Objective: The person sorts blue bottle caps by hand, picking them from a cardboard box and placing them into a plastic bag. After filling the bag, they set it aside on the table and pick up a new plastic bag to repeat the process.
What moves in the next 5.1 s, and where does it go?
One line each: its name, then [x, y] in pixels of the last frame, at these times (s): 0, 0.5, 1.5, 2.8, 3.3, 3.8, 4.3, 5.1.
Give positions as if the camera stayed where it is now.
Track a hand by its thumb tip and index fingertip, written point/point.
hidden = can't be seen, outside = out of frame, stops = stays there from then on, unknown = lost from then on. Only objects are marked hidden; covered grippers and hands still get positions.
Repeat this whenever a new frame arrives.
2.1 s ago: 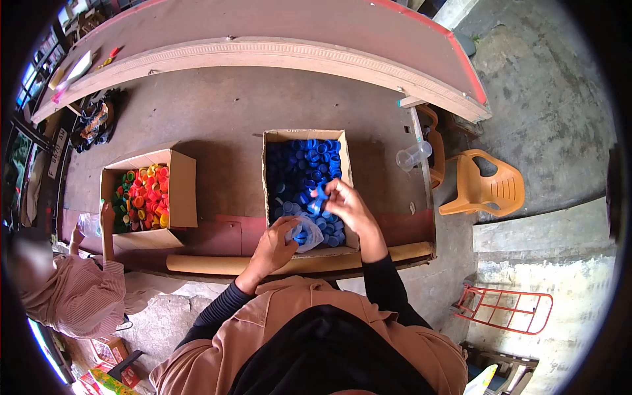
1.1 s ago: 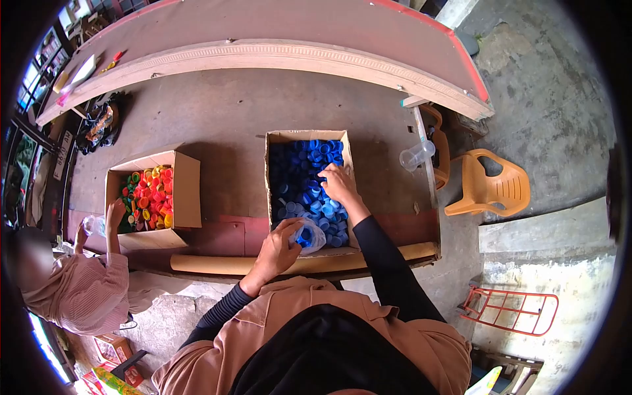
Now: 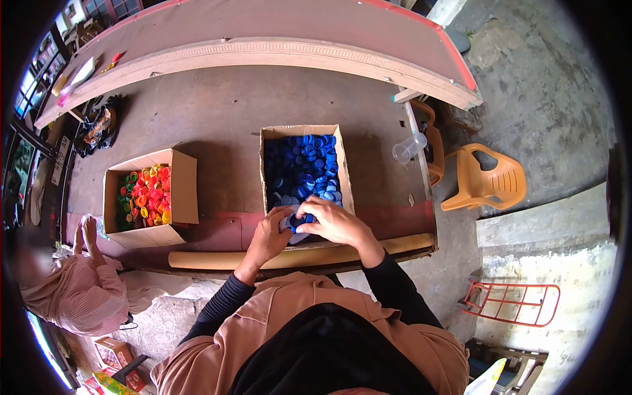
left hand: [287, 230]/[291, 211] [282, 225]/[289, 207] [279, 232]/[287, 215] [276, 223]/[284, 208] [288, 228]/[293, 207] [283, 230]/[289, 209] [281, 227]/[287, 206] [287, 231]/[294, 211]
right hand: [299, 230]/[301, 215] [314, 216]/[310, 200] [326, 178]/[322, 174] [310, 151]/[308, 154] [300, 229]/[292, 217] [320, 157]/[319, 154] [316, 141]/[318, 139] [318, 163]/[318, 160]

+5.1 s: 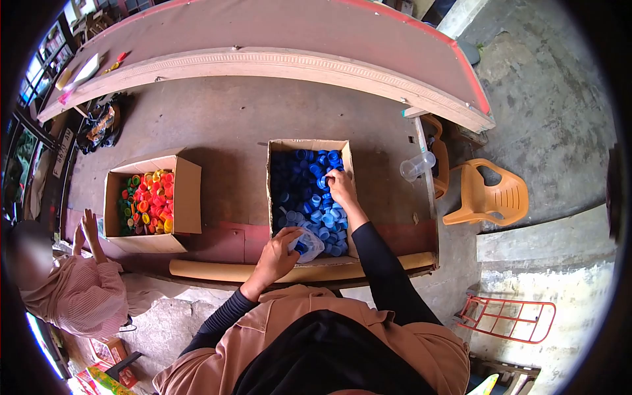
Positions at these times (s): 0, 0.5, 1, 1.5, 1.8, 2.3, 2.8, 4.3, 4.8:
blue bottle cap: [325, 181] [328, 183] [300, 243] hidden hidden hidden hidden hidden hidden
blue bottle cap: hidden hidden hidden hidden hidden [297, 164] [297, 241] hidden hidden
right hand: [326, 178]/[326, 175] [331, 182]/[331, 178] [308, 240]/[303, 234] [304, 186]/[309, 182] [301, 164]/[303, 159] [301, 166]/[301, 166] [302, 248]/[300, 240] [303, 241]/[295, 230] [315, 220]/[312, 217]

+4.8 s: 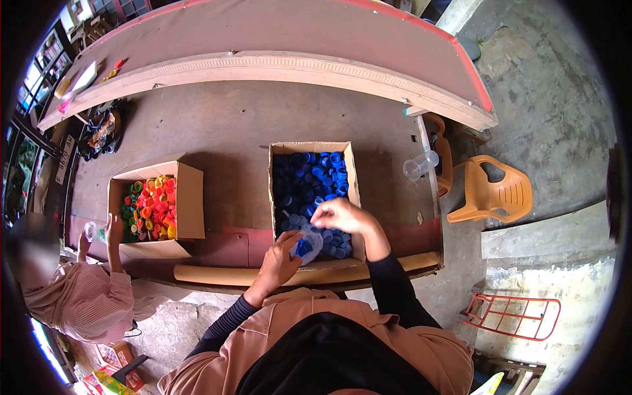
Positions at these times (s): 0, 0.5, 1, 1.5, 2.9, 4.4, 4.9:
right hand: [318, 224]/[314, 221] [331, 158]/[336, 154] [326, 160]/[330, 154] [324, 158]/[330, 156] [313, 161]/[313, 152] [318, 253]/[307, 237] [318, 181]/[313, 170]

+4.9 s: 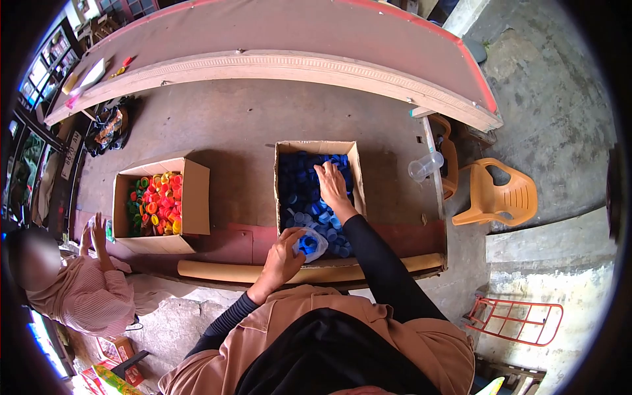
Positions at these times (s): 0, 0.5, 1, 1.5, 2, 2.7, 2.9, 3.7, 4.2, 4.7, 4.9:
blue bottle cap: hidden [327, 179] [308, 245] hidden hidden hidden hidden hidden hidden hidden hidden
blue bottle cap: hidden hidden hidden hidden hidden [311, 178] [305, 239] hidden hidden hidden hidden
blue bottle cap: hidden hidden hidden hidden hidden hidden hidden hidden [314, 197] [304, 239] [304, 238]
right hand: [323, 180]/[318, 169] [328, 179]/[324, 173] [314, 250]/[314, 237] [318, 210]/[320, 210] [306, 166]/[311, 161] [312, 182]/[308, 174] [312, 238]/[305, 227] [315, 173]/[314, 173] [319, 204]/[319, 202] [316, 248]/[312, 238] [318, 246]/[317, 236]

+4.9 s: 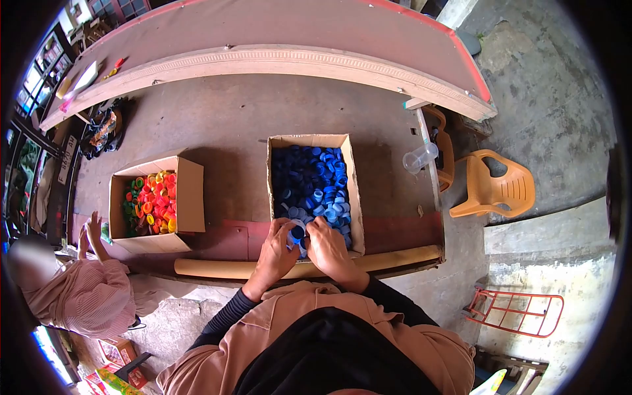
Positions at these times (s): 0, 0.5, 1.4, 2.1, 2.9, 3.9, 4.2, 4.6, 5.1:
clear plastic bag: [297, 240] [295, 237] [298, 236] [299, 241] [296, 245] [315, 241] [330, 237] [344, 246] [332, 231]
blue bottle cap: hidden hidden hidden [312, 179] [297, 239] hidden hidden hidden hidden
left hand: [293, 246]/[294, 225] [290, 240]/[290, 221] [288, 245]/[289, 223] [291, 249]/[292, 227] [285, 244]/[289, 230] [313, 245]/[297, 208] [341, 253]/[336, 215] [357, 249]/[351, 218] [340, 247]/[335, 227]
right hand: [312, 240]/[310, 230] [304, 243]/[304, 234] [312, 184]/[316, 177] [307, 186]/[313, 176] [308, 254]/[304, 235] [328, 239]/[334, 233] [347, 232]/[351, 228] [349, 247]/[335, 224] [359, 224]/[344, 200]

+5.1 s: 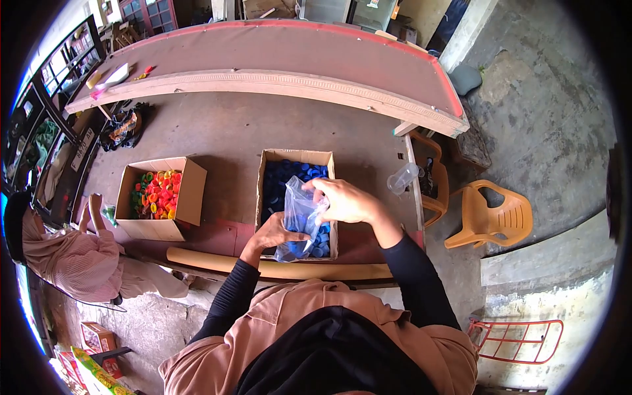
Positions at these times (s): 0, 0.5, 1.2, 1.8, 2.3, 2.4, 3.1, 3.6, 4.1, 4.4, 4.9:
clear plastic bag: [299, 221] [292, 222] [286, 207] [287, 213] [272, 232] [271, 234] [279, 208] [288, 213] [278, 208] [269, 206] [263, 225]
left hand: [307, 238]/[306, 222] [299, 239]/[299, 226] [290, 225]/[289, 212] [281, 214]/[294, 209] [277, 218]/[287, 217] [277, 219]/[284, 214] [263, 203]/[280, 212] [274, 216]/[278, 213] [273, 213]/[271, 209] [265, 209]/[266, 201] [215, 185]/[260, 207]
right hand: [321, 214]/[307, 191] [323, 208]/[323, 192] [314, 176]/[313, 156] [295, 186]/[286, 178] [291, 204]/[281, 189] [285, 208]/[273, 197] [287, 223]/[282, 196] [305, 190]/[294, 200] [280, 211]/[282, 200] [272, 208]/[281, 193] [279, 235]/[268, 216]

